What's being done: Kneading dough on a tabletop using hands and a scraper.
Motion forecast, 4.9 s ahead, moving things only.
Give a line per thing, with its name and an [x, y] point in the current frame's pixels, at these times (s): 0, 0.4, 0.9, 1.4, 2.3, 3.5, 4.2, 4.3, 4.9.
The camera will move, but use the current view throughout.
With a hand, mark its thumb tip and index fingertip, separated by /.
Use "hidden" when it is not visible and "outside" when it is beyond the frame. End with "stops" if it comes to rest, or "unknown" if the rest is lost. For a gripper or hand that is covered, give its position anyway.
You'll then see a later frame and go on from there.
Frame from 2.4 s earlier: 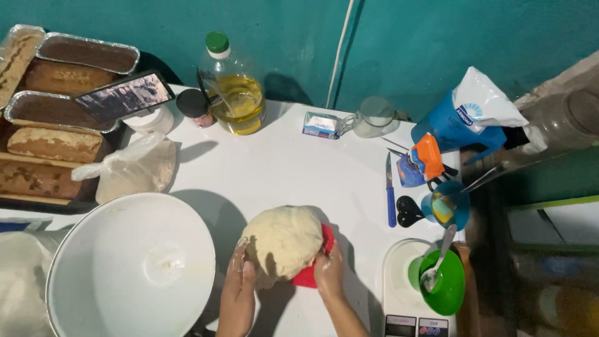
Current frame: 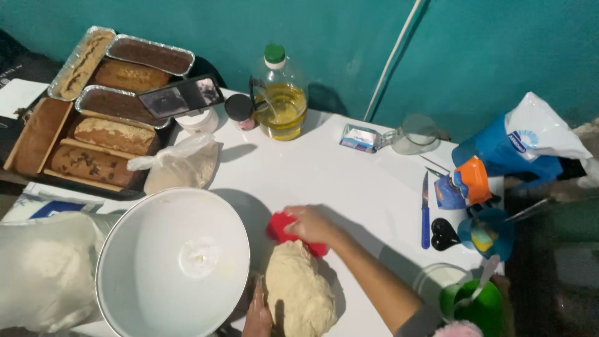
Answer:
pale dough ball: [299, 290] [304, 308] [299, 310] [330, 255] [209, 256] [172, 276] [165, 263] [171, 261] [169, 275]
red plastic dough scraper: [292, 233] [348, 287] [342, 316] [320, 291] [255, 220] [163, 236] [144, 258] [133, 283] [153, 259]
right hand: [290, 227]/[289, 212] [353, 281]/[354, 265] [340, 315]/[353, 301] [327, 222]/[309, 214] [250, 231]/[244, 215] [173, 233]/[171, 222] [157, 269]/[150, 257] [157, 285]/[147, 277] [165, 259]/[163, 250]

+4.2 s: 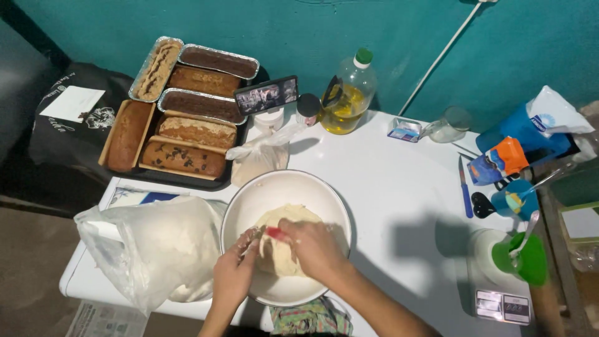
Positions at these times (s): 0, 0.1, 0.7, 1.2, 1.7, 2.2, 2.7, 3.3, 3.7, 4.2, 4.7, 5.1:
red plastic dough scraper: [275, 233] [268, 255] [281, 235] [291, 207] [328, 190] [388, 222] [349, 222] [266, 290] [265, 288] [301, 239] [316, 239] [306, 251]
left hand: [256, 244]/[254, 232] [256, 243]/[253, 231] [257, 247]/[252, 231] [286, 256]/[277, 231] [305, 247]/[294, 215] [317, 235]/[310, 212] [268, 209]/[291, 202] [231, 234]/[269, 216] [233, 237]/[276, 222] [269, 247]/[271, 222] [323, 278]/[299, 236] [244, 237]/[294, 234]
right hand: [288, 242]/[280, 233] [289, 256]/[277, 250] [293, 234]/[288, 227] [302, 207]/[299, 199] [329, 190]/[332, 180] [395, 213]/[398, 208] [349, 228]/[350, 219] [285, 297]/[279, 280] [278, 297]/[273, 280] [301, 245]/[298, 229] [317, 248]/[313, 235] [312, 253]/[309, 243]

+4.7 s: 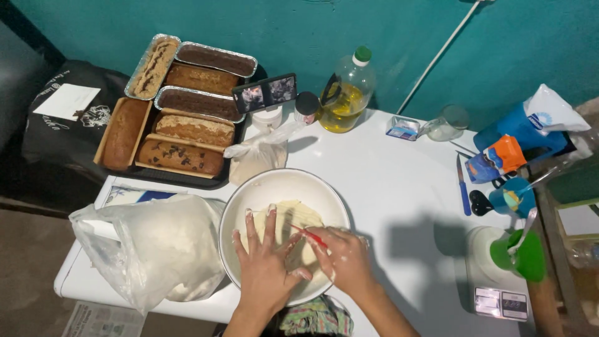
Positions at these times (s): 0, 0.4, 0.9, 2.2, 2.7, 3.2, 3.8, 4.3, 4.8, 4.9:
red plastic dough scraper: [313, 237] [302, 249] [306, 233] [299, 262] [313, 268] [303, 248] [278, 235] [319, 253] [298, 248] [316, 270]
left hand: [320, 276]/[295, 234] [240, 236]/[290, 233] [236, 236]/[287, 226] [217, 246]/[257, 214] [215, 243]/[250, 218] [278, 284]/[269, 226] [280, 262]/[279, 237] [312, 281]/[319, 260] [281, 284]/[292, 252] [284, 295]/[299, 269]
right hand: [314, 246]/[310, 232] [309, 251]/[306, 241] [307, 245]/[305, 230] [313, 273]/[310, 258] [318, 271]/[321, 260] [312, 262]/[311, 246] [374, 229]/[316, 215] [348, 236]/[299, 223] [334, 239]/[300, 232] [333, 240]/[303, 229]

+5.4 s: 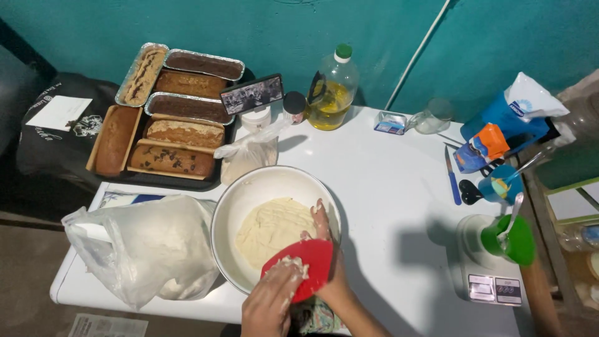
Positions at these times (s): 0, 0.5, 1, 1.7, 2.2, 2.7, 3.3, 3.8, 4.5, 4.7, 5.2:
red plastic dough scraper: [303, 267] [288, 274] [276, 242] [279, 251] [266, 263] [281, 242] [288, 265] [266, 253] [284, 251] [256, 233] [250, 220]
left hand: [278, 289]/[295, 267] [258, 287]/[274, 274] [265, 262]/[269, 246] [249, 271]/[263, 248] [256, 266]/[262, 260] [270, 256]/[274, 242] [252, 276]/[272, 257] [242, 257]/[256, 247] [259, 267]/[276, 247] [248, 247]/[251, 232] [242, 220]/[240, 205]
right hand: [304, 238]/[320, 202] [285, 254]/[306, 191] [278, 278]/[294, 213] [298, 259]/[289, 245] [316, 270]/[266, 274] [310, 268]/[277, 250] [288, 264]/[271, 237] [291, 276]/[268, 268] [286, 275]/[271, 260] [297, 266]/[283, 257] [277, 237]/[276, 235]

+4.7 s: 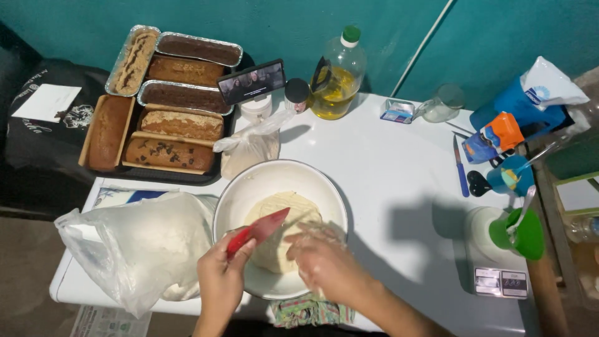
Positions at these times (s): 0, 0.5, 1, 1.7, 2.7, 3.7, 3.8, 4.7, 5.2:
red plastic dough scraper: [258, 231] [252, 218] [309, 264] [271, 228] [314, 228] [280, 276] [283, 284] [278, 278] [288, 266]
left hand: [250, 246]/[253, 230] [244, 220]/[240, 202] [287, 286]/[296, 266] [263, 243]/[260, 233] [238, 257]/[208, 215] [200, 256]/[202, 219] [200, 256]/[202, 219] [212, 270]/[220, 223] [219, 249]/[242, 214]
right hand: [302, 266]/[288, 256] [281, 237]/[279, 234] [315, 219]/[284, 210] [316, 240]/[312, 214] [323, 236]/[320, 227] [288, 295]/[280, 277] [289, 300]/[280, 279] [286, 295]/[274, 275] [298, 280]/[292, 260]

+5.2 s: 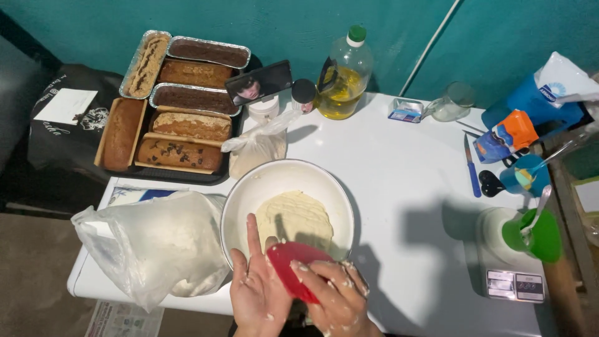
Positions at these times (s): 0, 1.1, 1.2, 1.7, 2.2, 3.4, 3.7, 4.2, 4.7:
red plastic dough scraper: [297, 268] [314, 262] [322, 253] [310, 260] [321, 241] [301, 239] [284, 261] [288, 229] [313, 220]
left hand: [229, 250]/[252, 216] [233, 284]/[225, 223] [233, 276]/[240, 215] [307, 276]/[297, 238] [291, 275]/[300, 244] [227, 254]/[277, 230] [222, 255]/[263, 230] [230, 258]/[268, 235] [204, 263]/[239, 235]
right hand: [306, 282]/[301, 262] [333, 281]/[314, 259] [338, 274]/[320, 252] [328, 278]/[312, 256] [334, 262]/[326, 242] [312, 257]/[301, 235] [302, 277]/[291, 251] [289, 240]/[291, 221] [305, 211]/[321, 203]

